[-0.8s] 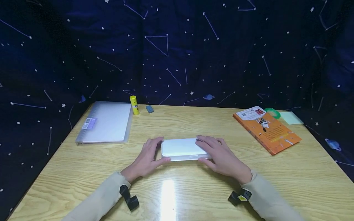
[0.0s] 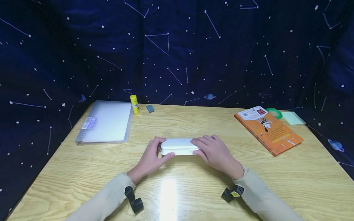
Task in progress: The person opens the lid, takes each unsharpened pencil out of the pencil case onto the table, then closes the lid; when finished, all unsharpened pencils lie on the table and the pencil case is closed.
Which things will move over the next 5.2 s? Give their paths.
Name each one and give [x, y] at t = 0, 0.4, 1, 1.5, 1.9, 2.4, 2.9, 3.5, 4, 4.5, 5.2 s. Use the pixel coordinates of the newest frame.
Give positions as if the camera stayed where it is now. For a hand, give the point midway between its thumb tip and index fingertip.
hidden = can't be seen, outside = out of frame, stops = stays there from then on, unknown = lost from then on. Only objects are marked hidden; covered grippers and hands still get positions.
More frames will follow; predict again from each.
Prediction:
green pencil: hidden hidden hidden [191, 147] [191, 147] [191, 147] [191, 147] [191, 147] [214, 143] [243, 150] [244, 150]
right hand: [195, 146] [195, 146] [195, 146] [197, 129] [195, 118] [198, 112] [203, 146] [202, 148] [226, 145] [254, 152] [249, 149]

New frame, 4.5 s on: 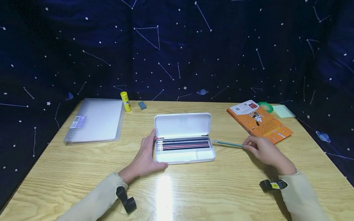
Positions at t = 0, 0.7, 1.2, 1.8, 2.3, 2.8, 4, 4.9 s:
black pencil: hidden hidden hidden hidden hidden [182, 145] [237, 147] [238, 148]
right hand: [246, 147] [242, 143] [212, 140] [193, 143] [188, 144] [189, 143] [243, 148] [202, 142]

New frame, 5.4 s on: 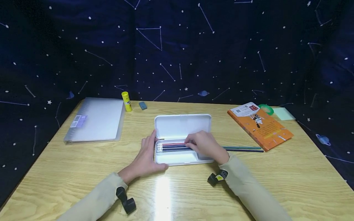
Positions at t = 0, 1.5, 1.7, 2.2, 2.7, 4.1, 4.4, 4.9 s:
red pencil: [183, 144] [241, 156] [239, 151] stops
dark blue pencil: hidden [183, 146] [183, 146] [183, 146] [183, 145] [241, 155] [241, 156] [240, 154]
right hand: [189, 144] [247, 156] [245, 152] [219, 143] [196, 145] [251, 156] [254, 157] [248, 151]

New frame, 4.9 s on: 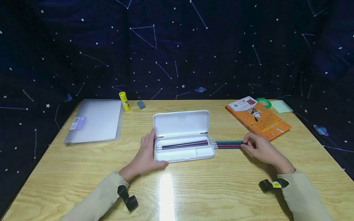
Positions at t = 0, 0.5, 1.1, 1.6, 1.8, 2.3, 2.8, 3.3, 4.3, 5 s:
dark pencil: [182, 144] [182, 144] [182, 144] [182, 142] [182, 141] [205, 132] [238, 146] [239, 152] [239, 149] [239, 149]
right hand: [246, 145] [218, 139] [197, 139] [194, 140] [194, 140] [219, 133] [250, 148] [253, 152] [221, 141] [197, 141]

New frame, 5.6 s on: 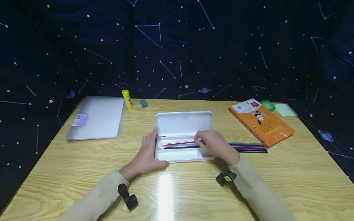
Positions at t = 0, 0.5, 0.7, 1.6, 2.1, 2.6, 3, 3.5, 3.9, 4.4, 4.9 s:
red pencil: [186, 142] [215, 146] [228, 151] [242, 154] stops
black pencil: [184, 147] [184, 147] [184, 147] [184, 147] [184, 147] [184, 147] [185, 145] [192, 144] [225, 147] [244, 160] [243, 156]
right hand: [199, 142] [228, 147] [240, 152] [251, 152] [224, 144] [203, 144] [192, 145] [202, 144] [234, 149] [253, 159] [249, 153]

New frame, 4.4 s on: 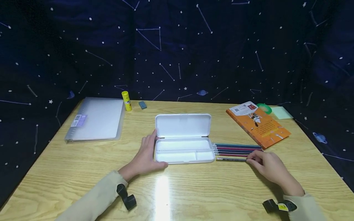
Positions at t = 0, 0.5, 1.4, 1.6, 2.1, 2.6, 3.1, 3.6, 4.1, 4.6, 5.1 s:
red pencil: hidden hidden hidden hidden [183, 150] [184, 149] [195, 144] [237, 156] [241, 161] [241, 158] [241, 158]
right hand: [250, 160] [246, 154] [201, 147] [194, 150] [192, 151] [190, 151] [203, 145] [243, 159] [247, 162] [235, 152] unknown

